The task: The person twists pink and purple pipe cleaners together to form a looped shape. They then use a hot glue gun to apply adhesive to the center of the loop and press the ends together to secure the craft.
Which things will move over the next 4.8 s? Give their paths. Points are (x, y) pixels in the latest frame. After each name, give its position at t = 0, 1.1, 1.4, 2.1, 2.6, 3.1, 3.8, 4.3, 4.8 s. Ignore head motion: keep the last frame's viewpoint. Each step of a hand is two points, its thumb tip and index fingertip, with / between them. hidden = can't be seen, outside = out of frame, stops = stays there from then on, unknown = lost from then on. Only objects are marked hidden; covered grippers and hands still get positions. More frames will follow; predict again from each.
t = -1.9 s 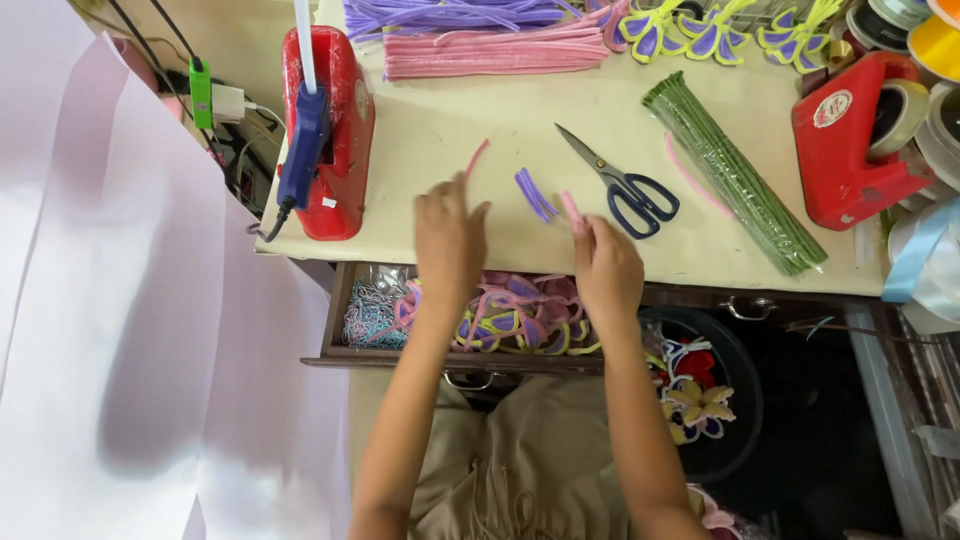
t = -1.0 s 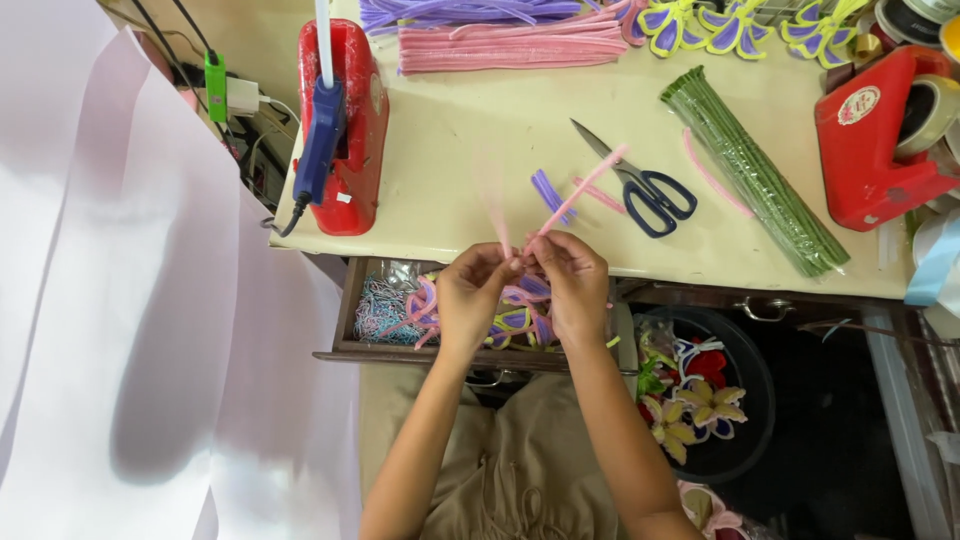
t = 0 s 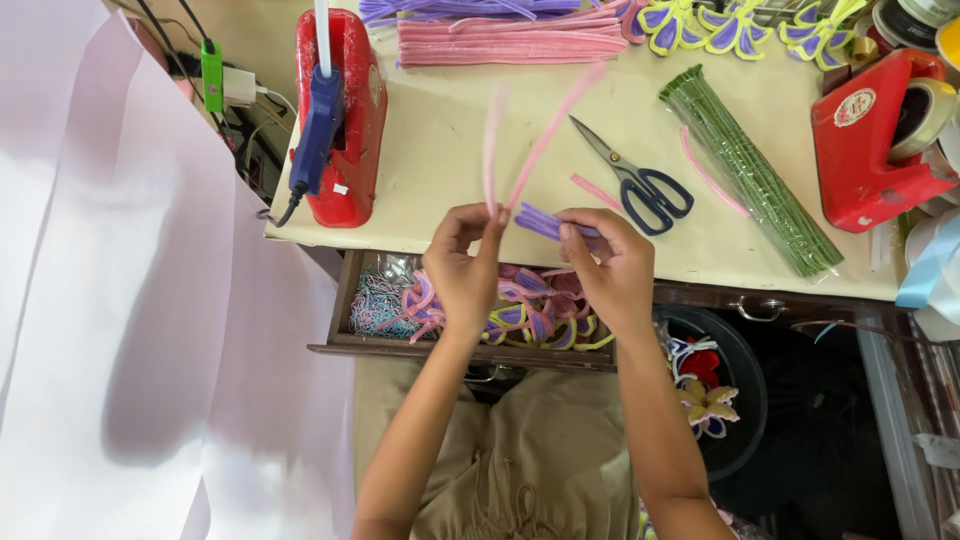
long pink pipe cleaner: (499, 219) (532, 237) (541, 243) (541, 259) (547, 272) (558, 286) (584, 259) (583, 266) (553, 282)
bunch of short purple pipe cleaners: (549, 225) (567, 230) (579, 236) (558, 240) (558, 244) (562, 298) (571, 277) (567, 298) (558, 301)
left hand: (505, 211)/(497, 207) (535, 236)/(528, 232) (541, 243)/(535, 241) (548, 246)/(542, 240) (551, 268)/(542, 259) (560, 278)/(560, 272) (554, 299)/(565, 329) (543, 322)/(555, 309) (550, 297)/(568, 303)
right hand: (563, 225)/(560, 216) (576, 224)/(577, 221) (572, 219)/(578, 217) (560, 267)/(558, 207) (554, 276)/(545, 269) (560, 305)/(572, 229) (612, 188)/(601, 232) (596, 202)/(611, 247) (545, 235)/(558, 276)

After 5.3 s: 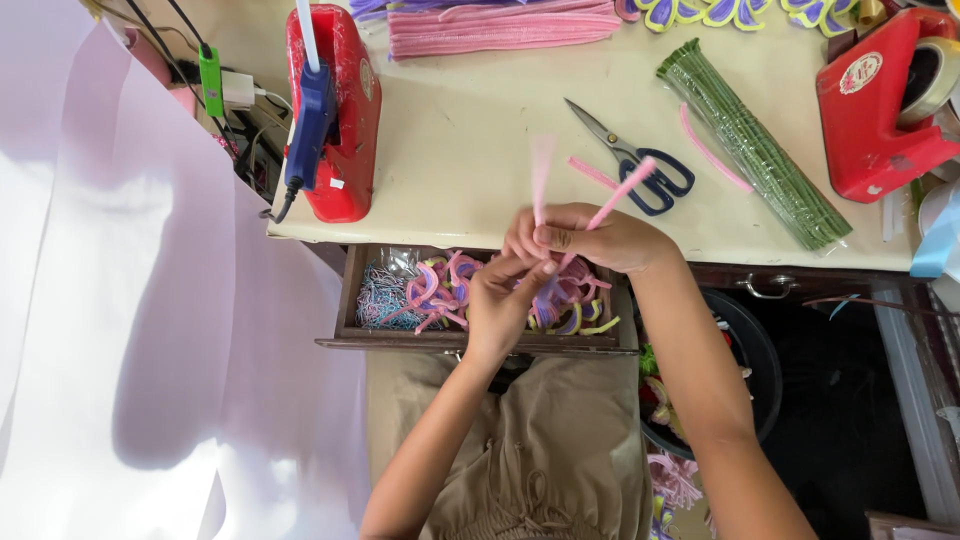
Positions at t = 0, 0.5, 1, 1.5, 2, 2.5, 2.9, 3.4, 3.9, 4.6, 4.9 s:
long pink pipe cleaner: (549, 267) (539, 248) (542, 251) (535, 249) (529, 248) (494, 213) (512, 218) (518, 225) (530, 238) (544, 248) (559, 258)
bunch of short purple pipe cleaners: (546, 285) (541, 276) hidden hidden hidden (496, 244) (508, 255) (523, 270) (536, 280) (542, 277) (546, 273)
short pink pipe cleaner: (593, 172) (593, 172) (593, 172) (593, 172) (593, 172) (574, 195) (562, 209) (511, 228) (531, 241) (536, 264) (547, 278)
left hand: (554, 266)/(556, 267) (530, 242)/(535, 239) (533, 251)/(549, 263) (534, 254)/(545, 253) (521, 252)/(530, 251) (492, 212)/(490, 206) (510, 220)/(506, 215) (517, 225)/(515, 223) (525, 233)/(522, 233) (533, 234)/(528, 245) (554, 250)/(551, 253)
right hand: (524, 226)/(543, 259) (590, 195)/(558, 232) (590, 199)/(564, 237) (541, 243)/(535, 238) (544, 240)/(537, 225) (571, 204)/(578, 200) (550, 207)/(563, 203) (525, 224)/(521, 219) (549, 236)/(547, 187) (541, 298)/(554, 314) (569, 276)/(571, 235)

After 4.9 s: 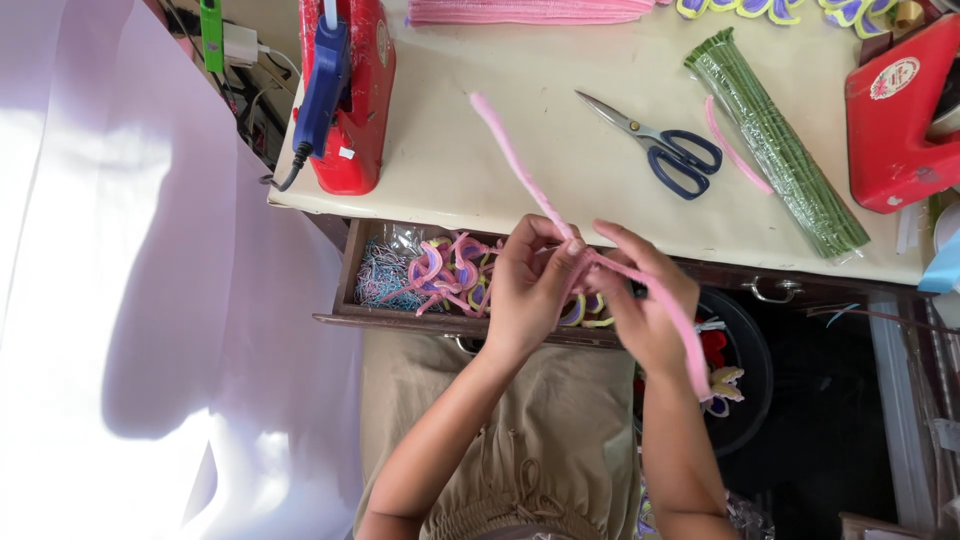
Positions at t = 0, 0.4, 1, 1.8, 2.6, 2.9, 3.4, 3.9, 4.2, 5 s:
long pink pipe cleaner: (581, 251) (598, 248) (595, 252) (587, 266) (557, 257) (562, 262) (570, 267) (573, 272) (577, 271) (566, 274)
left hand: (575, 242)/(571, 245) (589, 263)/(598, 269) (580, 293)/(575, 292) (566, 302)/(581, 328) (543, 265)/(556, 252) (541, 269)/(554, 257) (567, 275)/(571, 279) (572, 277)/(572, 277) (570, 284)/(580, 283) (565, 277)/(566, 310)
right hand: (591, 270)/(596, 228) (592, 251)/(570, 219) (619, 190)/(622, 235) (614, 149)/(619, 192) (581, 231)/(557, 237) (578, 235)/(554, 241) (595, 237)/(564, 256) (601, 240)/(571, 262) (613, 233)/(582, 245) (557, 221)/(560, 216)

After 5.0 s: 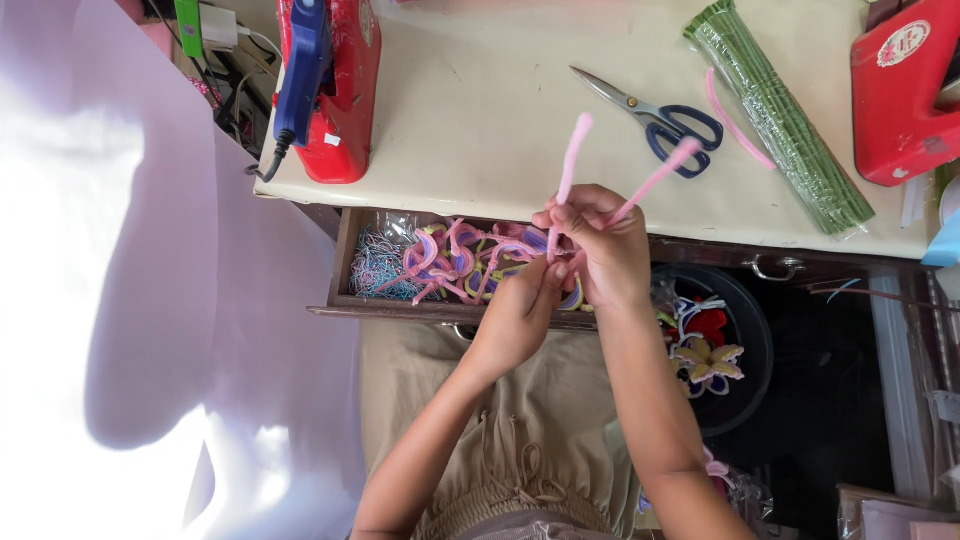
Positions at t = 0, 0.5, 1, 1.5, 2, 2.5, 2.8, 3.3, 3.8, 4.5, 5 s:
long pink pipe cleaner: (561, 258) (568, 269) (538, 243) (575, 276) (554, 248) (552, 248) (551, 265) (569, 278) (548, 246) (555, 251) (573, 277)
left hand: (560, 261)/(563, 295) (561, 288)/(560, 310) (540, 253)/(555, 276) (559, 304)/(568, 327) (537, 269)/(547, 301) (537, 272)/(556, 303) (538, 278)/(559, 305) (565, 300)/(578, 329) (546, 261)/(564, 289) (567, 267)/(577, 284) (562, 303)/(565, 318)
right hand: (551, 204)/(553, 198) (598, 161)/(590, 201) (543, 216)/(525, 230) (635, 159)/(608, 189) (722, 76)/(679, 33) (562, 201)/(561, 192) (593, 200)/(592, 200) (606, 195)/(596, 207) (545, 237)/(541, 234) (574, 235)/(555, 241) (610, 181)/(588, 197)

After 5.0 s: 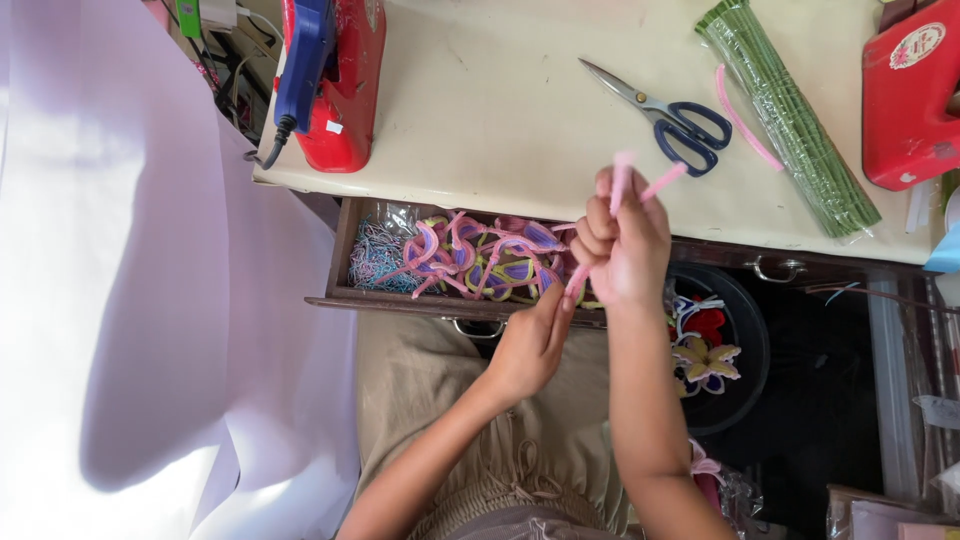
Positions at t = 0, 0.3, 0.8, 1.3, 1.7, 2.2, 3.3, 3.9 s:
long pink pipe cleaner: (579, 276) (578, 269) (573, 210) (587, 232) (600, 253) (600, 243) (619, 249) (643, 259)
bunch of short purple pipe cleaners: hidden hidden hidden hidden (520, 181) hidden (528, 178) (560, 207)
left hand: (567, 302)/(569, 317) (554, 315)/(559, 331) (567, 215)/(571, 251) (566, 239)/(568, 262) (577, 239)/(569, 248) (595, 252)/(571, 244) (615, 226)/(583, 234) (612, 250)/(606, 256)
right hand: (622, 179)/(598, 195) (627, 121)/(603, 140) (570, 219)/(574, 204) (588, 215)/(609, 235) (593, 243)/(584, 253) (608, 253)/(612, 253) (675, 236)/(658, 223) (650, 263)/(634, 277)

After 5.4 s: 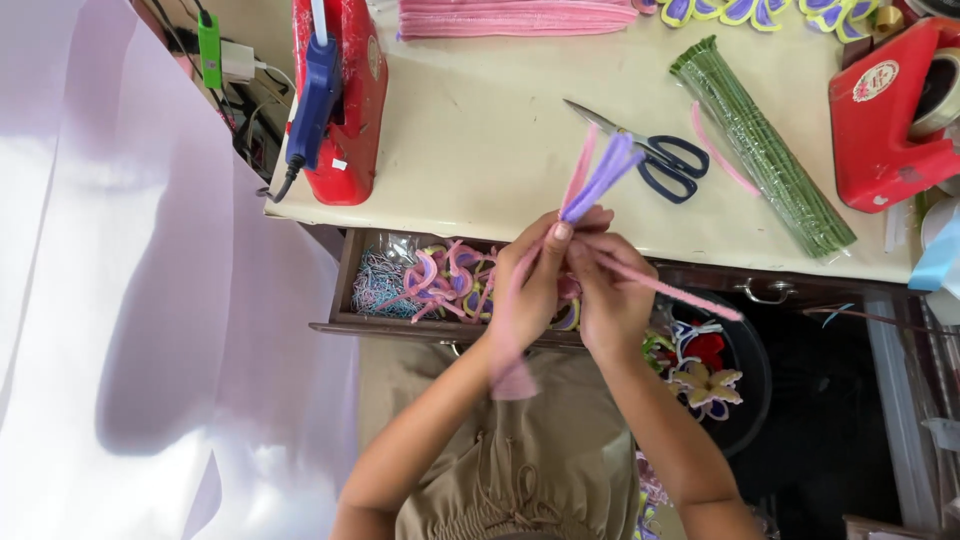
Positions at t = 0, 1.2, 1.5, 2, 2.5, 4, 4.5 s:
long pink pipe cleaner: (564, 240) (505, 249) (499, 257) (501, 257) (489, 245) (481, 245) (495, 255)
bunch of short purple pipe cleaners: (602, 177) (559, 271) (556, 258) (561, 260) (535, 257) (520, 277) (518, 302)
short pink pipe cleaner: (579, 168) (558, 235) (545, 227) (543, 225) (517, 204) (531, 222) (539, 273)
left hand: (568, 219)/(599, 208) (526, 259)/(526, 256) (528, 258)/(528, 249) (525, 257)/(529, 251) (509, 231)/(514, 240) (505, 248)/(505, 251) (508, 291)/(509, 291)
right hand: (574, 245)/(569, 244) (567, 226)/(584, 211) (567, 249)/(557, 245) (574, 246)/(564, 232) (545, 290)/(544, 280) (544, 285)/(537, 279) (538, 278)/(554, 292)

